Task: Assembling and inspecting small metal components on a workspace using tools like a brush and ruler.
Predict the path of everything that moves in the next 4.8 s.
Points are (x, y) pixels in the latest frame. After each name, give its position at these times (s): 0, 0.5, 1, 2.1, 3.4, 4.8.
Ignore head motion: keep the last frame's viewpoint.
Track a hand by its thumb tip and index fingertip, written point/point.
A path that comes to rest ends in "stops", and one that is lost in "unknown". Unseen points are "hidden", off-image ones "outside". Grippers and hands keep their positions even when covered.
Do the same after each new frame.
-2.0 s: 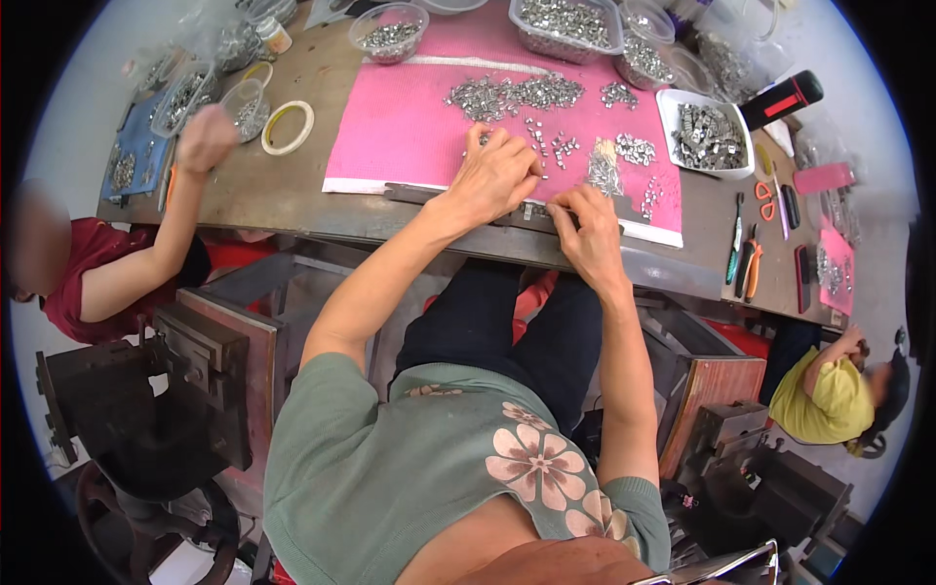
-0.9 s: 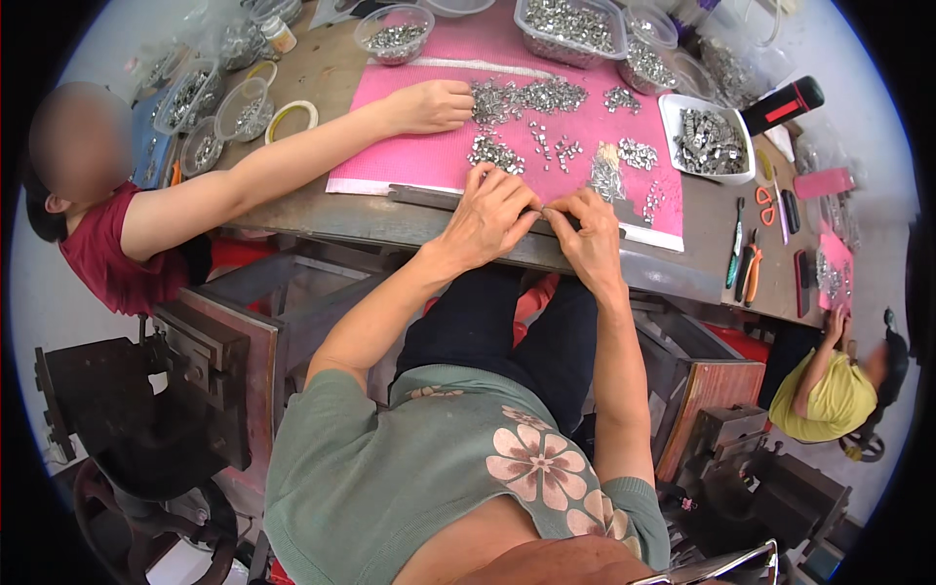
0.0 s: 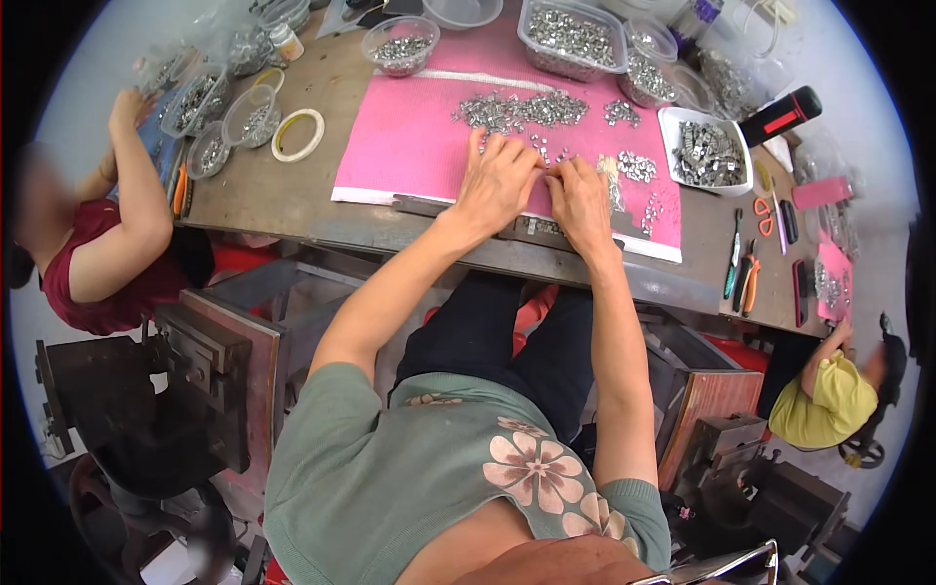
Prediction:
left hand: (536, 175)/(535, 169) (538, 166)/(536, 160) (541, 175)/(537, 168) (290, 17)/(228, 3) outside (554, 178)/(546, 137)
right hand: (551, 181)/(554, 177) (562, 223)/(564, 220) (568, 183)/(570, 177) (655, 237)/(653, 225) (657, 224)/(659, 220) (576, 182)/(578, 152)

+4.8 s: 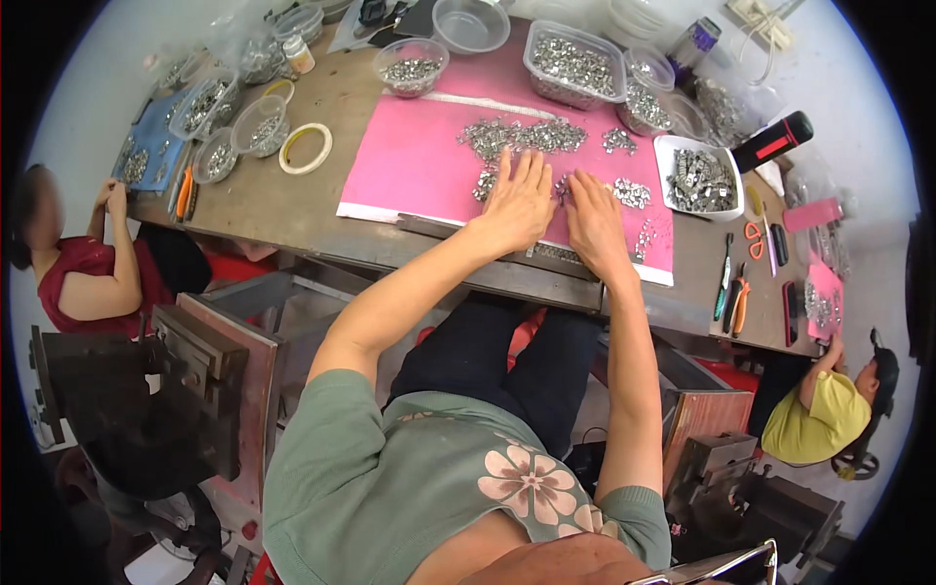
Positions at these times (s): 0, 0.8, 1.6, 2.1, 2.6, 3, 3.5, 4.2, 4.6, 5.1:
left hand: (552, 203)/(546, 162) (553, 216)/(567, 176) (521, 153)/(522, 150) (533, 179)/(536, 171) (401, 116)/(400, 73) (406, 103)/(401, 66) (409, 107)/(408, 72) (416, 103)/(409, 69) (452, 111)/(444, 91) (541, 189)/(542, 183)
right hand: (573, 207)/(576, 178) (569, 213)/(563, 188) (543, 193)/(537, 176) (621, 233)/(618, 219) (632, 253)/(629, 243) (633, 253)/(631, 242) (638, 253)/(636, 241) (640, 257)/(640, 246) (622, 249)/(621, 239) (557, 219)/(564, 215)

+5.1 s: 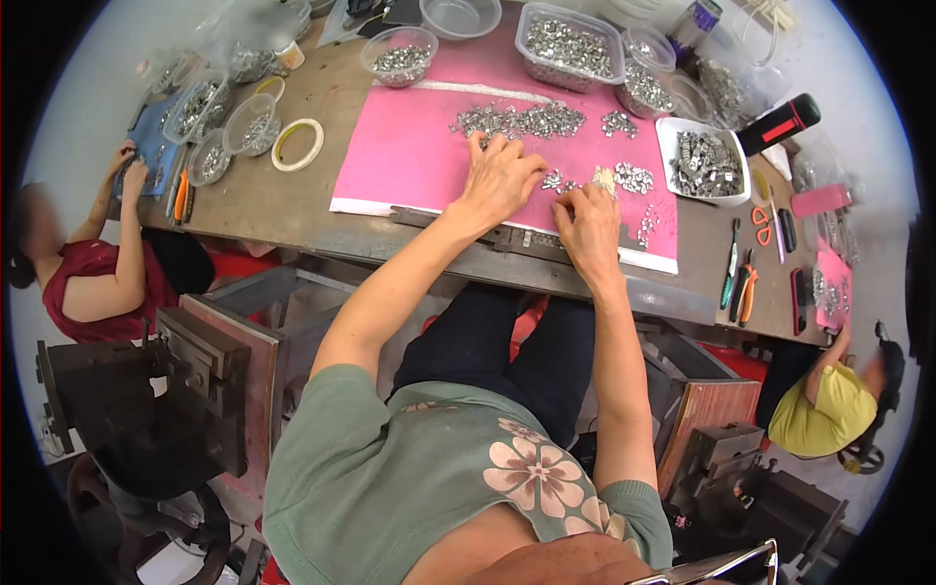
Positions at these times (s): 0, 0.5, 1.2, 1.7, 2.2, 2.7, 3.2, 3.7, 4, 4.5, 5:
left hand: (539, 176)/(540, 169) (539, 177)/(540, 171) (531, 178)/(530, 173) (555, 236)/(557, 229) (555, 244)/(557, 235) (535, 194)/(536, 184) (567, 249)/(565, 236) (565, 246)/(563, 234) (563, 243)/(559, 236) (564, 240)/(561, 233) (553, 232)/(555, 226)
right hand: (556, 206)/(563, 202) (576, 240)/(581, 235) (567, 196)/(570, 188) (579, 212)/(585, 207) (571, 252)/(575, 245) (586, 193)/(589, 185) (574, 185)/(584, 183) (587, 236)/(589, 235) (578, 244)/(580, 241) (594, 201)/(604, 201) (585, 250)/(587, 243)

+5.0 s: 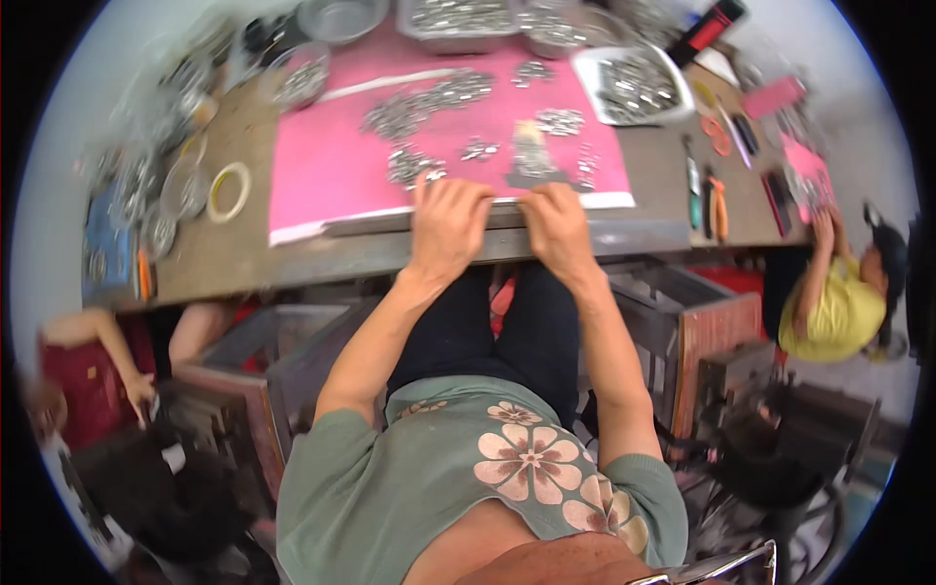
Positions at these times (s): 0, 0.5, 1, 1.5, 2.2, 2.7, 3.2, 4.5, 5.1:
long dark metal sliding jig bar: (380, 222) (380, 222) (380, 222) (380, 222) (368, 234) (501, 218) (491, 220) (483, 223) (483, 223)
left hand: (480, 203)/(479, 195) (439, 203)/(443, 194) (466, 212)/(465, 205) (469, 209)/(469, 202) (357, 243)/(339, 217) (494, 227)/(491, 199) (485, 231)/(488, 208) (485, 228)/(485, 210) (497, 191)/(496, 185)
right hand: (519, 209)/(519, 202) (485, 204)/(491, 198) (491, 151)/(491, 142) (517, 182)/(518, 180) (543, 197)/(541, 191) (552, 210)/(555, 195) (554, 161)/(553, 155) (543, 200)/(545, 193) (556, 192)/(554, 188)

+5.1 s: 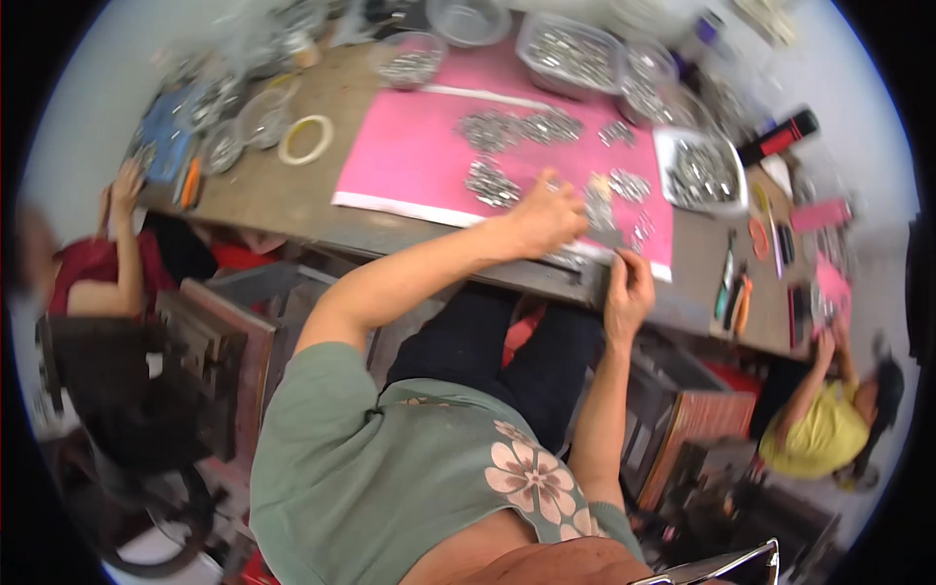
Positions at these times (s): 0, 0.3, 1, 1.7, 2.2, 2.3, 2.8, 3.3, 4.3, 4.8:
left hand: (571, 239)/(572, 234) (590, 245)/(590, 242) (401, 124)/(395, 119) (248, 158)/(243, 153) (247, 157)/(240, 153) (247, 157)/(240, 153) (252, 157)/(245, 153) (439, 305)/(452, 292) (533, 272)/(537, 242) (564, 146)/(568, 138)
right hand: (621, 260)/(620, 255) (633, 264)/(634, 258) (631, 258)/(631, 251) (635, 257)/(635, 251) (638, 258)/(639, 252) (638, 257)/(639, 251) (639, 264)/(640, 258) (599, 263)/(601, 259) (585, 280)/(587, 269) (585, 148)/(586, 145)

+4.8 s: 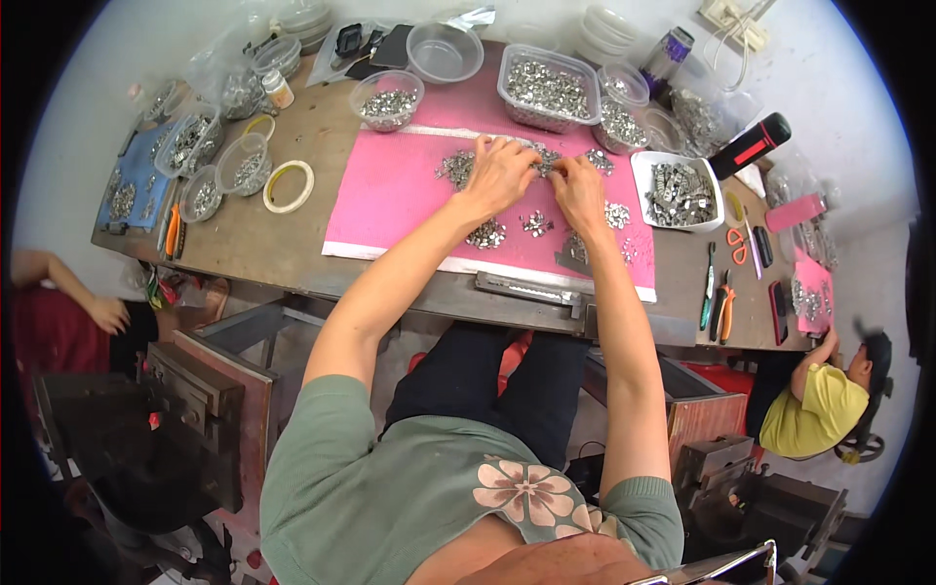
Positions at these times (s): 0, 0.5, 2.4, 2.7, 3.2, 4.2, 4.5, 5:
left hand: (534, 173)/(537, 164) (536, 164)/(536, 160) (519, 249)/(520, 245) (519, 245)/(517, 239) (533, 276)/(531, 271) (543, 290)/(543, 285) (542, 293)/(543, 288) (565, 262)/(565, 255)
right hand: (554, 172)/(555, 169) (556, 176)/(560, 175) (544, 252)/(553, 251) (546, 253)/(554, 250) (558, 291)/(562, 290) (579, 288)/(577, 285) (579, 287)/(578, 284) unknown

